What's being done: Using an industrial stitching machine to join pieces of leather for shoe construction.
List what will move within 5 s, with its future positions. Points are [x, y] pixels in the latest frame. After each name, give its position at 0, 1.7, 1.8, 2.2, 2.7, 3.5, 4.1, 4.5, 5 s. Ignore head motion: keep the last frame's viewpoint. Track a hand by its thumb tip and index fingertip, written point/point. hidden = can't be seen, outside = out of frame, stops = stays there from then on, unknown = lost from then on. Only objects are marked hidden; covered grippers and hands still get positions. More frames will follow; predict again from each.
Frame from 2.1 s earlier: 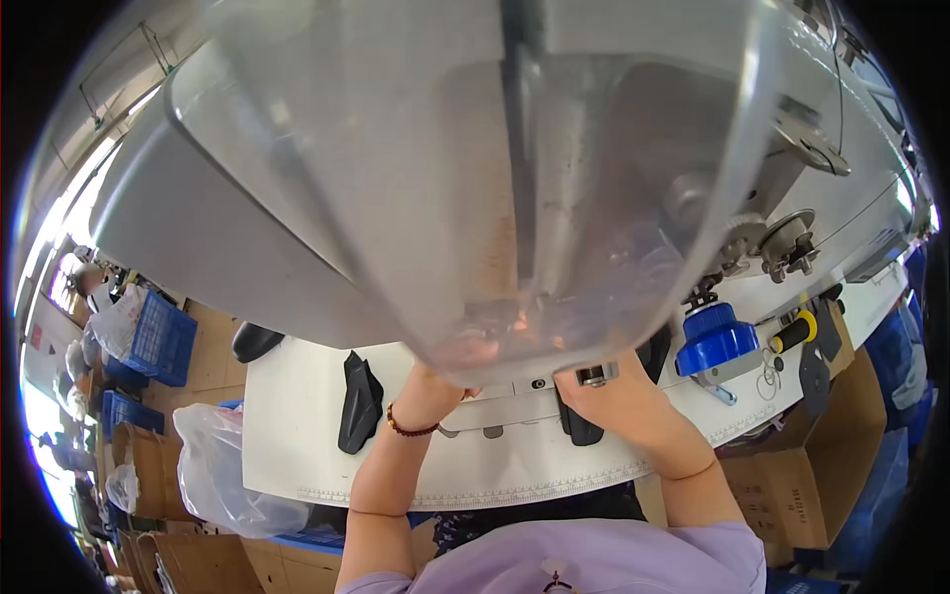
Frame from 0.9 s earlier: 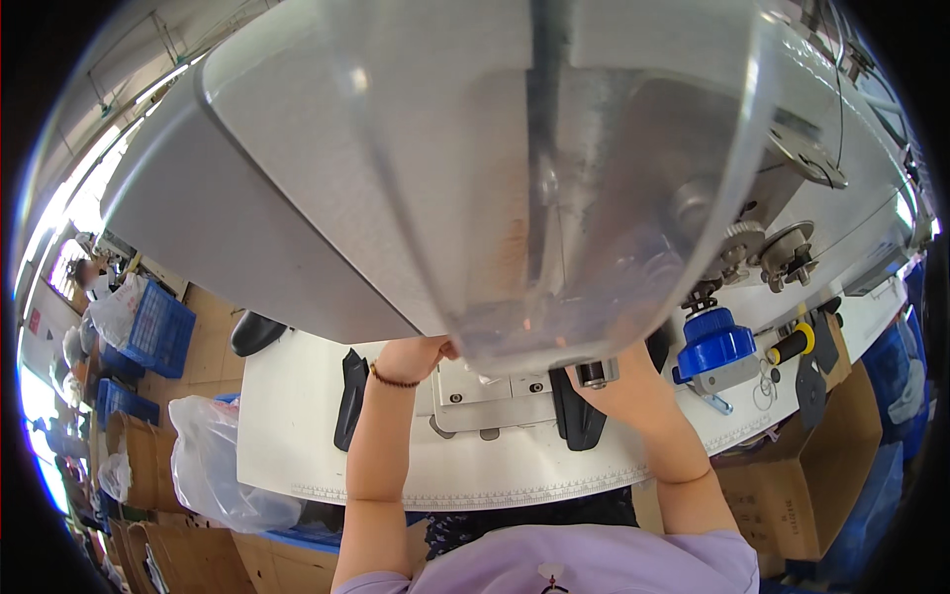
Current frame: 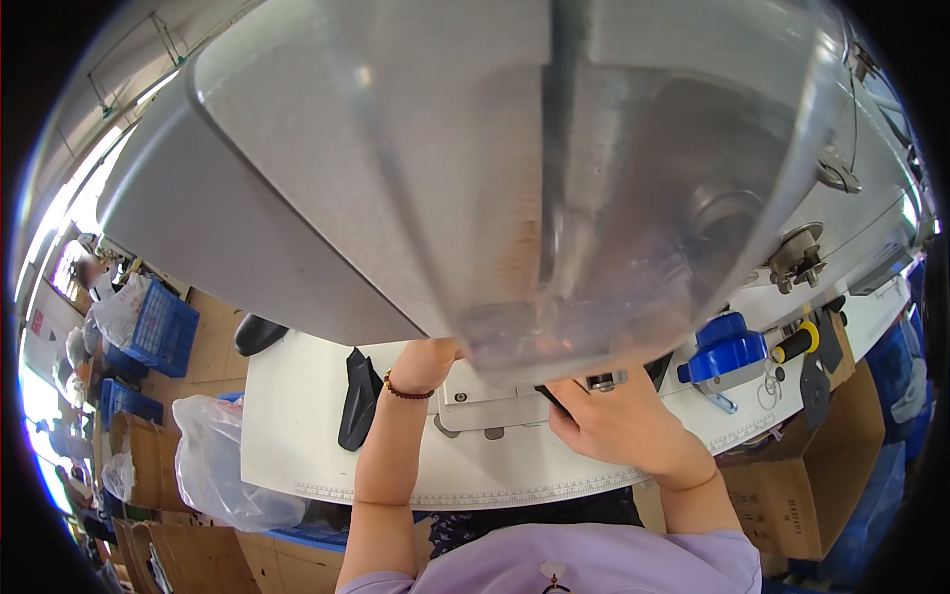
black leather shoe panel: [549, 394] [522, 395] [522, 395] [530, 397] [517, 395] [518, 386] [531, 409] [310, 404] [373, 387]
black leather shoe panel: [589, 407] [589, 407] [589, 407] [589, 407] [589, 407] [589, 407] [589, 407] [589, 407] [561, 406]
left hand: [468, 339]/[474, 338] [488, 351]/[495, 372] [487, 350]/[495, 371] [492, 359]/[500, 374] [485, 354]/[492, 367] [485, 338]/[499, 350] [518, 412]/[527, 418] [319, 408]/[323, 413] [394, 401]/[360, 374]
right hand: [570, 395]/[558, 366] [574, 404]/[539, 369] [574, 404]/[539, 369] [579, 402]/[540, 364] [561, 405]/[556, 393] [564, 390]/[556, 372] [571, 479]/[550, 454] [592, 418]/[625, 379] [595, 411]/[623, 381]

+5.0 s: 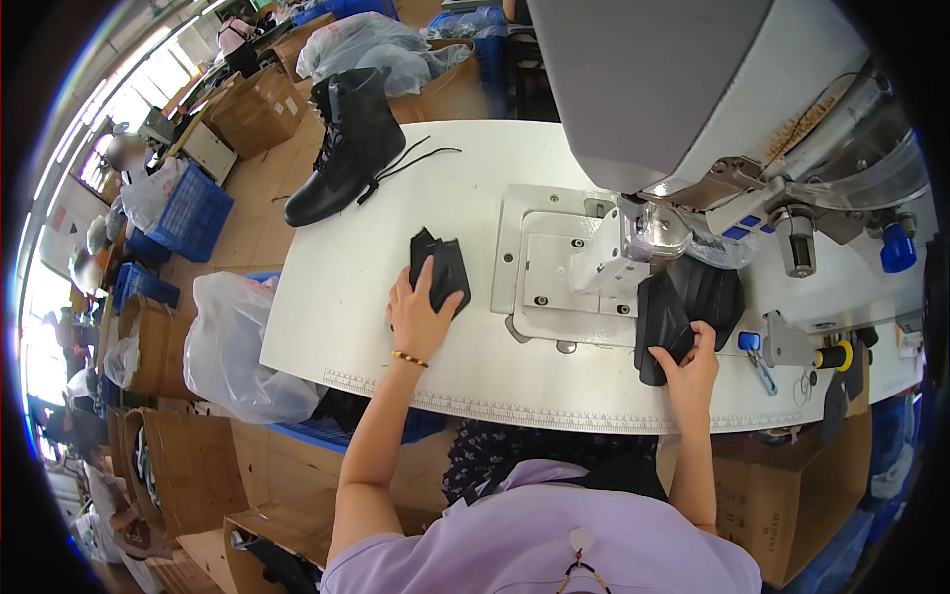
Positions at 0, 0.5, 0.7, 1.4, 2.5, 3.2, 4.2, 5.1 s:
black leather shoe panel: [441, 273] [456, 247] stops
black leather shoe panel: [662, 325] [700, 317] [674, 285] [658, 288] [665, 285] hidden hidden hidden
small stack of black leather panels: [425, 264] [439, 227] [439, 227] hidden hidden hidden hidden hidden
left hand: [457, 294]/[427, 259] [635, 330]/[643, 338] [642, 278]/[642, 311] [623, 254]/[625, 286] [624, 279]/[622, 303] [630, 257]/[625, 287] [616, 236]/[611, 245] [601, 237]/[607, 246]
right hand: [662, 349]/[695, 327] [701, 348]/[719, 307] [685, 339]/[693, 282] [683, 312]/[665, 273] [676, 294]/[670, 265] [675, 281]/[678, 252] [686, 278]/[686, 261] [691, 283]/[699, 252]

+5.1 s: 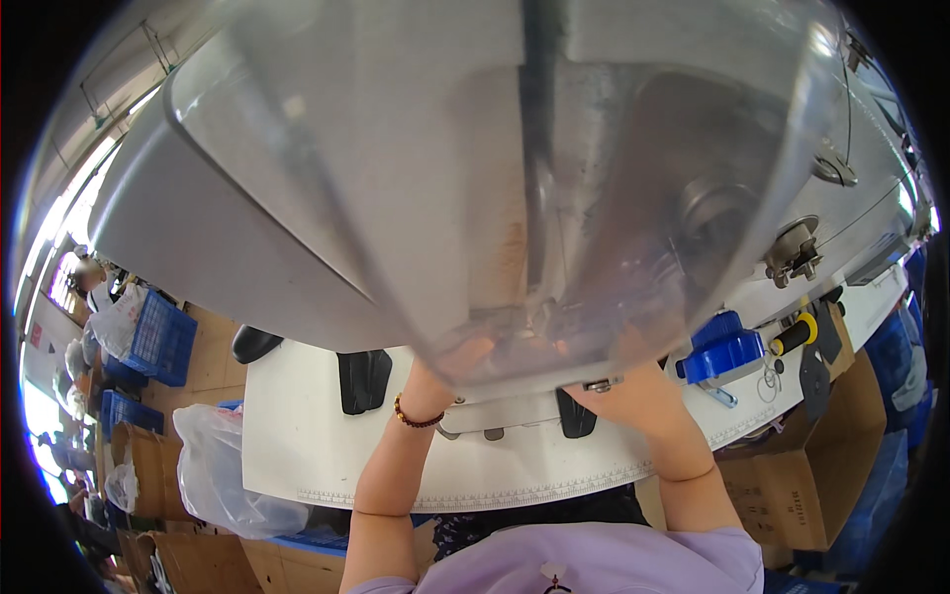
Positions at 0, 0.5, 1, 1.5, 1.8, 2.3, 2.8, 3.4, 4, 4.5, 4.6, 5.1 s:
left hand: [482, 339]/[491, 344] [463, 323]/[473, 313] [498, 365]/[505, 391] [494, 362]/[498, 388] [493, 376]/[499, 404] [480, 360]/[484, 384] [482, 341]/[484, 368] [482, 334]/[485, 337] [478, 335]/[481, 323] [472, 331]/[482, 335] [491, 359]/[497, 380] [505, 366]/[512, 394]
right hand: [561, 371]/[560, 340] [558, 388]/[542, 371] [554, 420]/[536, 376] [563, 425]/[540, 386] [559, 429]/[544, 401] [557, 420]/[544, 388] [552, 405]/[544, 379] [552, 386]/[533, 362] [545, 392]/[539, 356] [550, 401]/[540, 367] [551, 398]/[538, 364] [565, 375]/[548, 347]

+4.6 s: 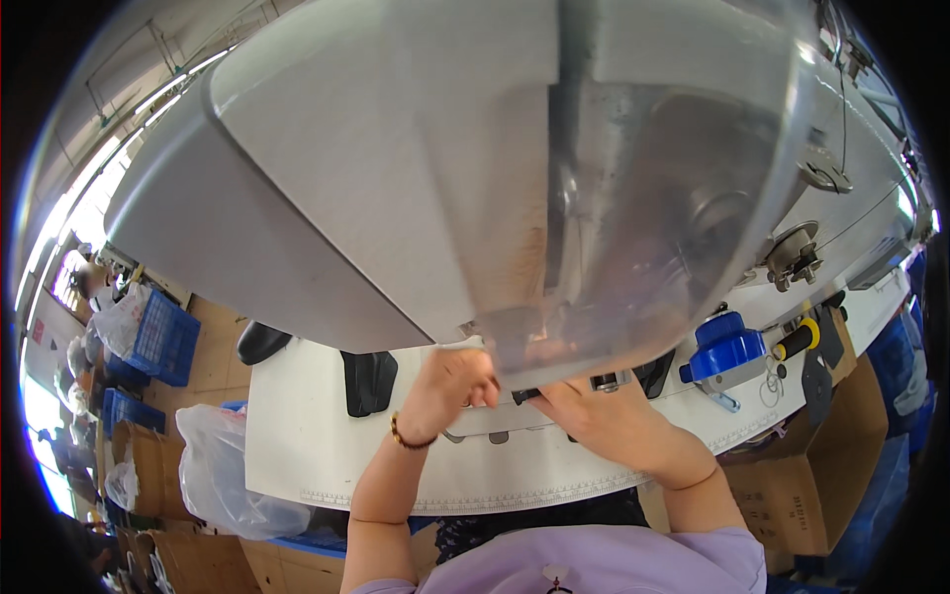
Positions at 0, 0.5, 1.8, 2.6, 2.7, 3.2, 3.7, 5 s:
left hand: [495, 364]/[501, 384] [509, 371]/[515, 398] [493, 349]/[500, 342] [489, 345]/[492, 354] [487, 344]/[490, 355] [483, 338]/[487, 360] [483, 342]/[488, 349] [495, 365]/[493, 389]
right hand: [555, 402]/[542, 368] [569, 379]/[551, 351] [566, 374]/[549, 355] [571, 388]/[557, 341] [570, 388]/[556, 343] [570, 387]/[562, 367] [552, 417]/[543, 387] [560, 421]/[542, 388]

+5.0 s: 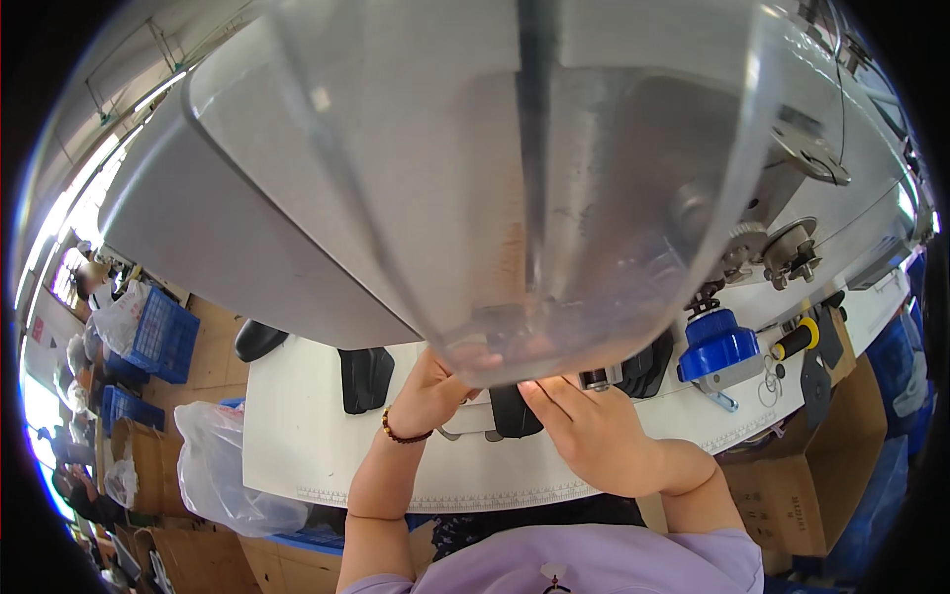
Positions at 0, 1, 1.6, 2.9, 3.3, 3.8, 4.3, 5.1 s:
black leather shoe panel: [514, 405] [518, 394] [517, 392] [440, 444] [378, 380] stops
black leather shoe panel: hidden hidden hidden [576, 382] [609, 381] [524, 380] [520, 405] [521, 393]
left hand: [493, 361]/[491, 385] [489, 354]/[497, 371] [485, 346]/[490, 366] [458, 468]/[443, 480] [410, 395]/[399, 404] [509, 362]/[524, 391] [506, 359]/[513, 389] [501, 351]/[512, 383]
right hand: [558, 419]/[539, 384] [569, 404]/[535, 370] [571, 401]/[536, 367] [579, 399]/[607, 367] [626, 397]/[641, 363] [572, 393]/[530, 363] [567, 393]/[541, 362] [561, 383]/[545, 362]

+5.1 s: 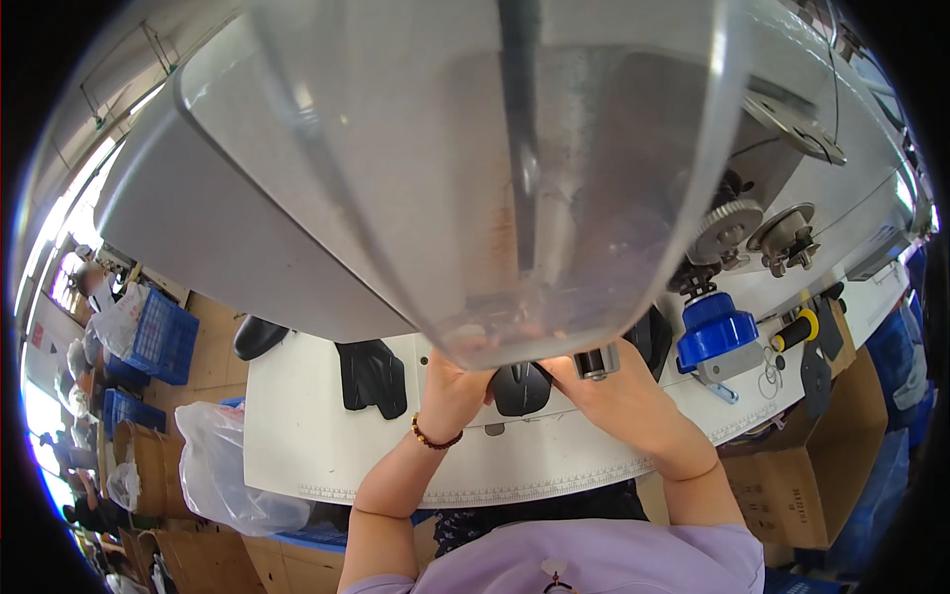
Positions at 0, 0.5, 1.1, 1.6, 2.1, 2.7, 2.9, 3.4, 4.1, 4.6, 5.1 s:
black leather shoe panel: [521, 385] [519, 388] [515, 376] hidden hidden hidden hidden [583, 381] [535, 385] [512, 388] [516, 394]
left hand: [500, 344]/[512, 375] [511, 383]/[515, 410] [497, 353]/[507, 379] [505, 356]/[512, 386] [494, 348]/[501, 377] [492, 337]/[499, 353] [491, 332]/[495, 347] [471, 332]/[473, 332] [477, 327]/[486, 324] [460, 322]/[470, 322] [499, 369]/[515, 380]
right hand: [561, 375]/[544, 353] [568, 387]/[544, 362] [553, 366]/[547, 336] [558, 362]/[547, 334] [552, 363]/[545, 342] [552, 367]/[550, 346] [558, 367]/[550, 344] [566, 358]/[557, 328] [567, 379]/[551, 353] [556, 395]/[535, 366] [567, 416]/[544, 380]

